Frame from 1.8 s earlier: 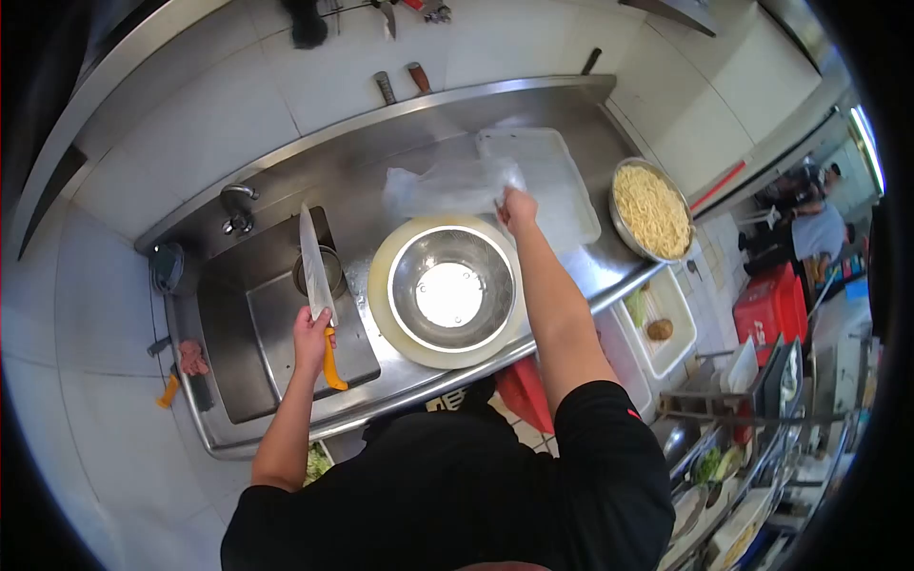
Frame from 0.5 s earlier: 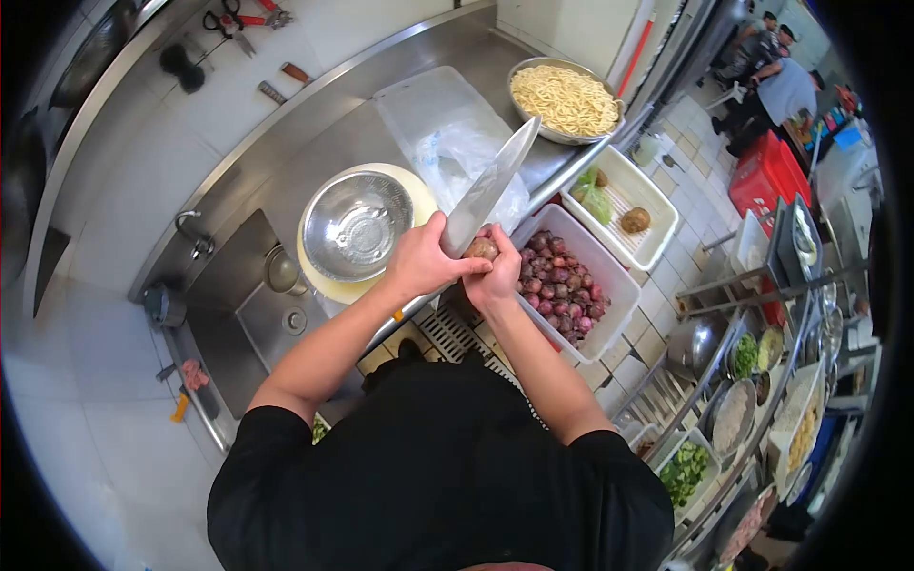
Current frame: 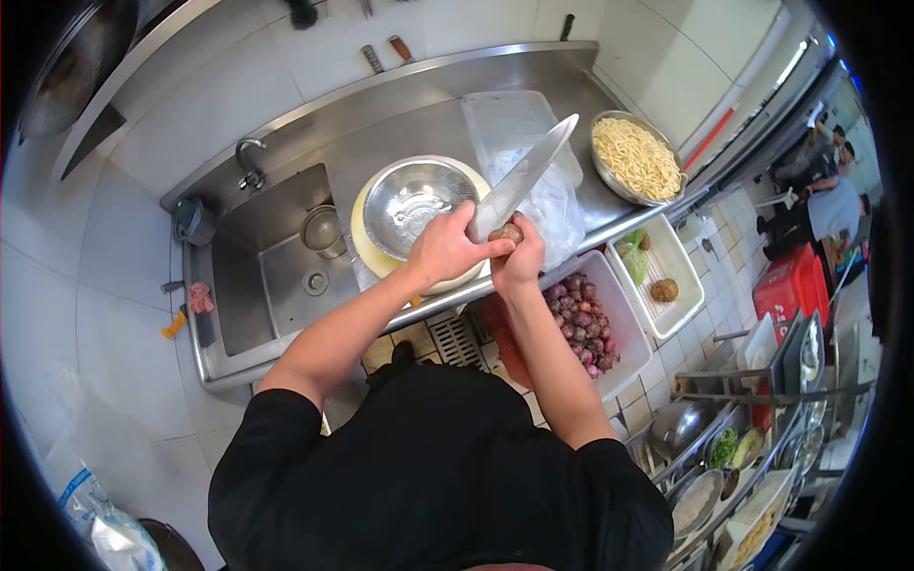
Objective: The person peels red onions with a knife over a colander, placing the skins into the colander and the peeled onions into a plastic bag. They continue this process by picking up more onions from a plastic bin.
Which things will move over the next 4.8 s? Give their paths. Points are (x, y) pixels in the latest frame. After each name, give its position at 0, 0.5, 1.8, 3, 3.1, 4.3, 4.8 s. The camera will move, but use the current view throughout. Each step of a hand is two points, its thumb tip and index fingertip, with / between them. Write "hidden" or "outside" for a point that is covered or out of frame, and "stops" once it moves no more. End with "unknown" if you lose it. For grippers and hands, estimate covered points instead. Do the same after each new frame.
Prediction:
large knife with yellow handle: (507, 194) (427, 172) (412, 157) (427, 151) (435, 154) (426, 145) (430, 152)
small red onion: (506, 236) (432, 216) (424, 187) (443, 198) (441, 198) (430, 182) (430, 193)
left hand: (508, 248)/(467, 233) (430, 223)/(396, 217) (411, 177)/(405, 200) (428, 193)/(406, 180) (435, 199)/(410, 181) (427, 182)/(399, 191) (422, 185)/(405, 200)
right hand: (520, 212)/(510, 219) (454, 194)/(439, 199) (434, 168)/(424, 171) (459, 178)/(440, 177) (455, 178)/(437, 180) (447, 168)/(430, 173) (439, 173)/(428, 182)

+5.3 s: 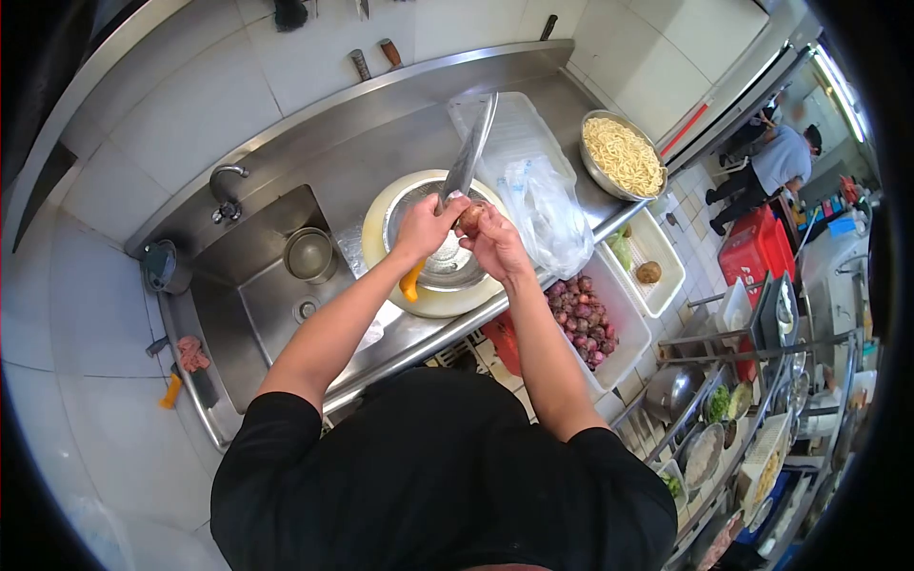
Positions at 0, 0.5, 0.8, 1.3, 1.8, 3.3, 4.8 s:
large knife with yellow handle: (460, 174) (458, 180) (464, 176) (477, 181) (488, 226) (462, 187) (471, 174)
small red onion: (470, 221) (489, 207) (475, 213) (469, 217) (471, 206) (487, 206) (485, 218)
left hand: (466, 200)/(440, 219) (455, 219)/(419, 219) (466, 225)/(430, 203) (460, 213)/(431, 198) (470, 254)/(440, 245) (451, 227)/(422, 227) (470, 221)/(433, 211)
right hand: (485, 210)/(470, 203) (501, 201)/(493, 195) (489, 204)/(474, 205) (479, 202)/(467, 206) (485, 198)/(474, 201) (497, 195)/(488, 200) (500, 202)/(481, 212)

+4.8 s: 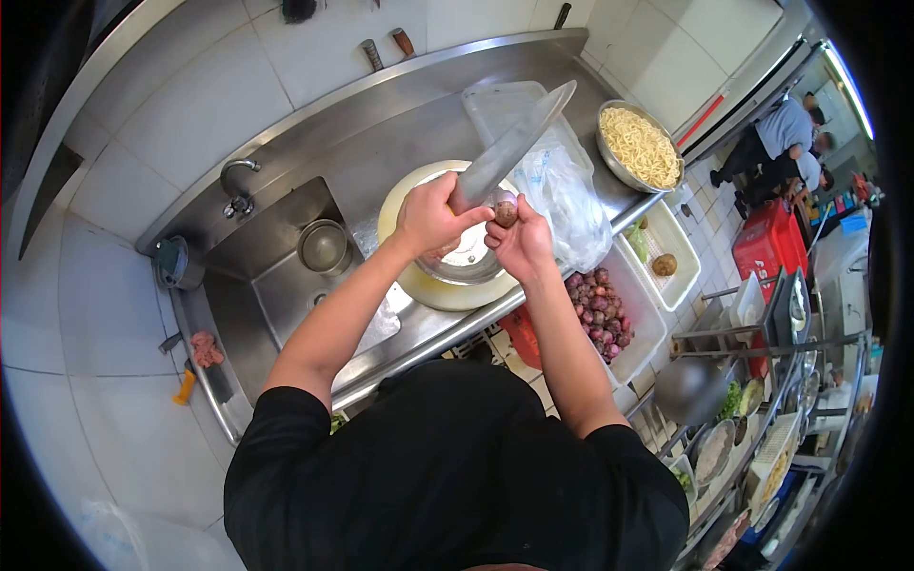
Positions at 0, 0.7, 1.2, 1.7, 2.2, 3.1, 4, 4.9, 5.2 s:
large knife with yellow handle: (491, 167) (508, 190) (491, 194) (488, 173) (504, 177) (500, 174) (470, 177) (469, 190) (461, 187)
small red onion: (506, 211) (501, 223) (505, 215) (513, 220) (501, 218) (498, 215) (557, 210) stops
left hand: (491, 215)/(453, 205) (493, 224)/(457, 219) (473, 231)/(447, 230) (496, 223)/(456, 211) (498, 214)/(464, 211) (495, 207)/(461, 206) (468, 208)/(433, 207) (467, 214)/(461, 230) (458, 215)/(454, 227)
right hand: (521, 195)/(502, 206) (511, 197)/(492, 205) (517, 197)/(497, 202) (527, 209)/(505, 207) (515, 201)/(504, 212) (512, 198)/(498, 208) (606, 208)/(617, 204) (593, 301)/(603, 298) (627, 317)/(639, 316)

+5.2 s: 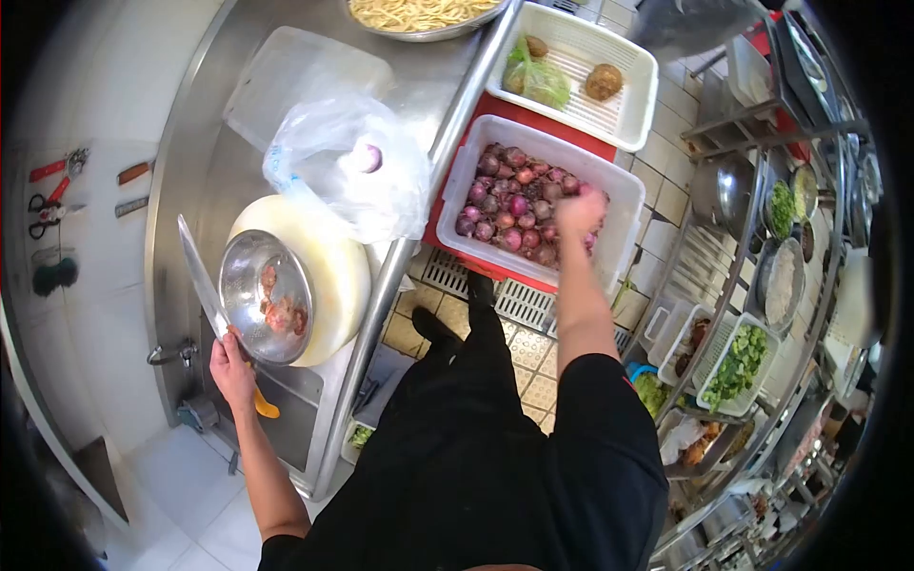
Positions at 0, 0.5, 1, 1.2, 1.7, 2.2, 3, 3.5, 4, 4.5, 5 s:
large knife with yellow handle: (211, 303) (212, 302) (238, 289) (205, 315) (183, 310) (166, 310) (174, 312) (188, 295) (188, 294) (185, 293) (185, 301)
larger dark red onion: hidden (583, 210) (283, 297) (254, 325) (219, 331) (194, 342) (198, 332) (239, 277) (241, 303) (241, 295) (229, 316)
left hand: (224, 334)/(239, 334) (229, 332)/(242, 339) (279, 349)/(256, 326) (246, 363)/(228, 346) (217, 351)/(224, 346) (195, 342)/(206, 341) (189, 337)/(223, 337) (214, 323)/(222, 326) (225, 335)/(211, 323) (215, 328)/(204, 311) (226, 345)/(207, 325)
right hand: (573, 197)/(590, 186) (579, 214)/(580, 199) (278, 254)/(265, 281) (245, 292)/(238, 313) (213, 312)/(208, 324) (184, 331)/(184, 328) (187, 322)/(184, 312) (230, 289)/(233, 264) (229, 271)/(223, 292) (231, 264)/(224, 283) (217, 291)/(216, 307)

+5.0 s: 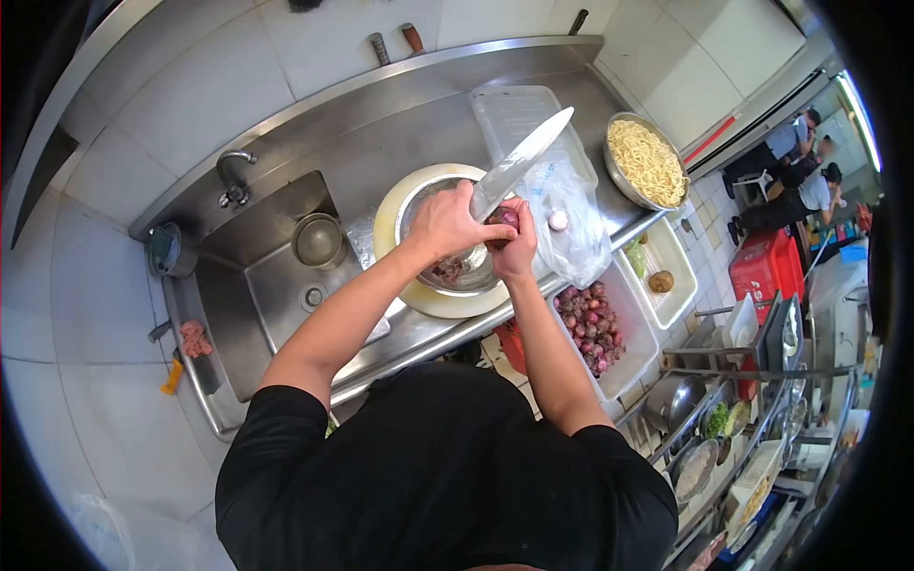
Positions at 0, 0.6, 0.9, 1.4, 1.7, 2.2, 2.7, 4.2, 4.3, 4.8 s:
large knife with yellow handle: (500, 178) (506, 167) (507, 167) (493, 171) (471, 168) (467, 175) (475, 172) (519, 212) (520, 209) (477, 170)
larger dark red onion: (504, 223) (508, 209) (502, 214) (498, 211) (489, 215) (513, 217) (516, 225) (507, 242) (508, 241) (517, 227)
left hand: (510, 237)/(464, 206) (521, 217)/(475, 210) (513, 214)/(472, 212) (501, 204)/(470, 216) (489, 196)/(455, 209) (474, 217)/(434, 199) (475, 205)/(445, 194) (496, 237)/(468, 219) (495, 237)/(467, 224) (476, 215)/(446, 206)
right hand: (524, 203)/(502, 207) (531, 199)/(513, 192) (521, 194)/(501, 198) (513, 193)/(498, 197) (493, 215)/(485, 206) (523, 213)/(512, 199) (532, 213)/(511, 208) (521, 212)/(498, 215) (517, 212)/(500, 217) (550, 218)/(518, 223)

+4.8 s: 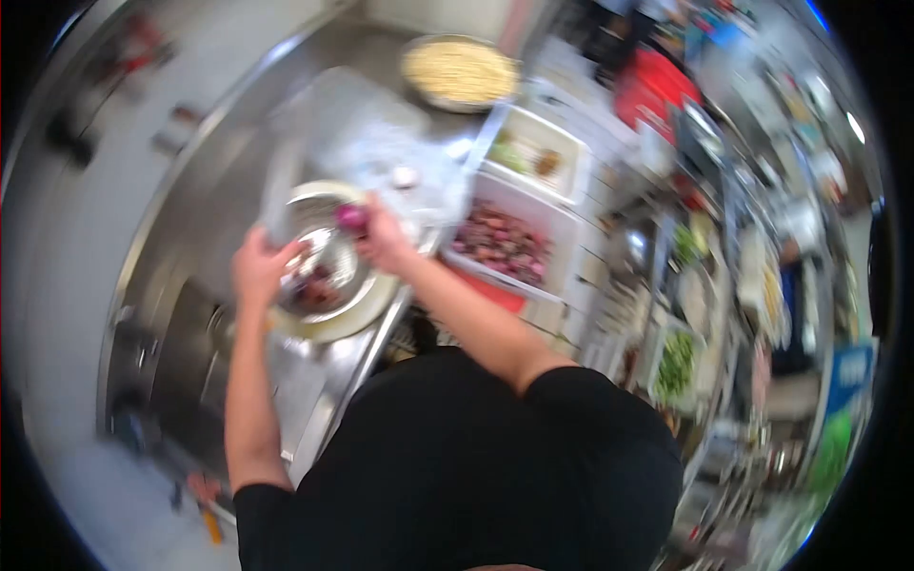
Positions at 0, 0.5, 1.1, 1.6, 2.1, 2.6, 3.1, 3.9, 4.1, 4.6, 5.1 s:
large knife with yellow handle: (277, 200) (299, 203) (319, 200) (302, 193) (343, 213) (299, 196) (315, 197) (267, 209) (269, 208) (313, 208) (324, 204)
larger dark red onion: (351, 218) (350, 221) (343, 238) (340, 234) (348, 252) (333, 232) stops
left hand: (300, 239)/(274, 248) (303, 234)/(291, 249) (338, 249)/(296, 246) (325, 247)/(281, 241) (337, 254)/(303, 251) (324, 256)/(285, 244) (321, 246)/(285, 244) (287, 242)/(264, 251) (300, 254)/(267, 242) (322, 267)/(292, 242) (322, 257)/(300, 252)
right hand: (374, 189)/(350, 214) (355, 199)/(339, 210) (344, 211)/(329, 239) (343, 210)/(327, 233) (343, 214)/(329, 231) (331, 217)/(322, 235) (331, 222)/(320, 242) (342, 205)/(326, 226) (341, 206)/(330, 229) (349, 195)/(314, 217) (351, 188)/(315, 207)

